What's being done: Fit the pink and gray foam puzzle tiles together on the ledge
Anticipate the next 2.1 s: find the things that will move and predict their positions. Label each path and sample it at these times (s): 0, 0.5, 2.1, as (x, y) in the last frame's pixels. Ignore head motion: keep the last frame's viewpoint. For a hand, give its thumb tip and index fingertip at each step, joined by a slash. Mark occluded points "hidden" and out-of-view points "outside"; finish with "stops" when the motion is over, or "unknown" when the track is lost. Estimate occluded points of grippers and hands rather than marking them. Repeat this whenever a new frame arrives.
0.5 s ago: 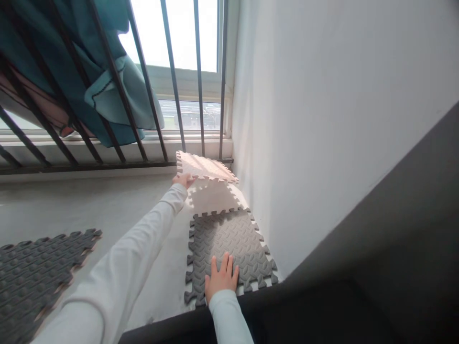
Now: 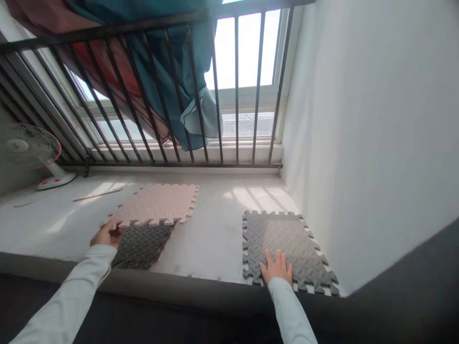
pink foam puzzle tile: (156, 204) (125, 236) hidden
left hand: (108, 227)/(105, 230) (87, 259)/(79, 269) unknown
right hand: (264, 264)/(267, 251) (270, 271)/(273, 258) (269, 267)/(274, 258)

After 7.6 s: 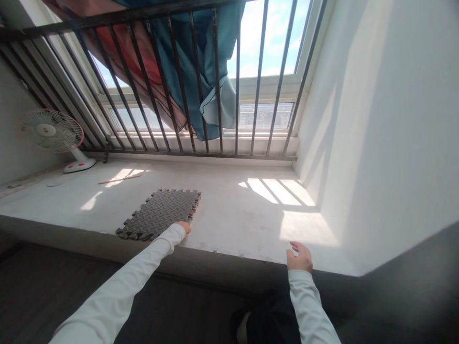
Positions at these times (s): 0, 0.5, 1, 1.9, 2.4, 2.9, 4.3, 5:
gray foam puzzle tile: hidden (162, 213) (162, 214) (162, 214) (244, 230) (259, 231) (295, 232) (298, 235)
right hand: (291, 250)/(289, 242) (294, 252)/(292, 244) (299, 255)/(297, 246) (296, 255)/(294, 247) (287, 248)/(288, 245) (302, 252)/(304, 253) (312, 271)/(312, 262) (296, 280)/(293, 259)

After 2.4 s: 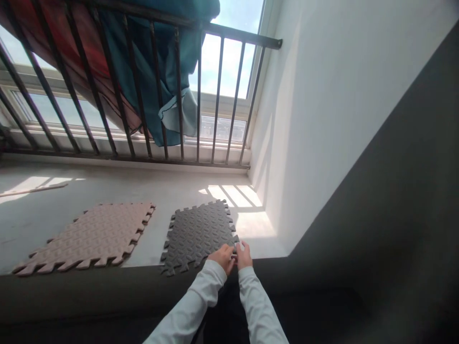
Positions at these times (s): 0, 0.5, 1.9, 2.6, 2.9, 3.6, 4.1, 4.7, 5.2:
pink foam puzzle tile: (97, 235) (97, 235) (97, 235) (97, 235) (99, 234) (146, 229) (186, 231) stops
gray foam puzzle tile: (200, 235) (215, 234) (245, 230) stops
left hand: (228, 258)/(230, 251) (191, 269)/(194, 256) (226, 256)/(230, 250) (202, 252)/(207, 244) (126, 253)/(132, 245) (178, 239)/(179, 234) (220, 248)/(219, 242) (218, 249)/(219, 244) (217, 253)/(220, 244)
right hand: (238, 244)/(239, 242) (250, 246)/(252, 247) (257, 260)/(257, 253) (245, 272)/(243, 254) (242, 269)/(244, 252) stops

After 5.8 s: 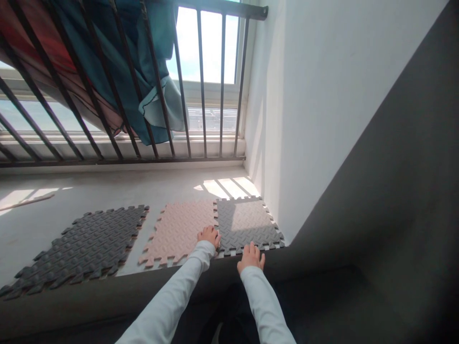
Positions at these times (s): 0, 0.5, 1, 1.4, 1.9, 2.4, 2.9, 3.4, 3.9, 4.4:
pink foam puzzle tile: (182, 230) (190, 219) (195, 212) (201, 205) (207, 198) (192, 210) (170, 229) stops
dark gray foam puzzle tile: (86, 246) (86, 246) (86, 246) (86, 246) (86, 246) (86, 246) (86, 246) (91, 245) (128, 237) (201, 234)
left hand: (219, 235)/(218, 231) (217, 229)/(217, 222) (219, 222)/(218, 215) (219, 215)/(218, 208) (218, 209)/(215, 203) unknown
right hand: (242, 264)/(244, 247) (238, 257)/(241, 240) (238, 255)/(241, 241) (237, 256)/(240, 241) (236, 253)/(240, 241) (239, 252)/(240, 241) (236, 259)/(237, 242) (238, 268)/(235, 247) (238, 268)/(236, 247) (243, 267)/(242, 249)

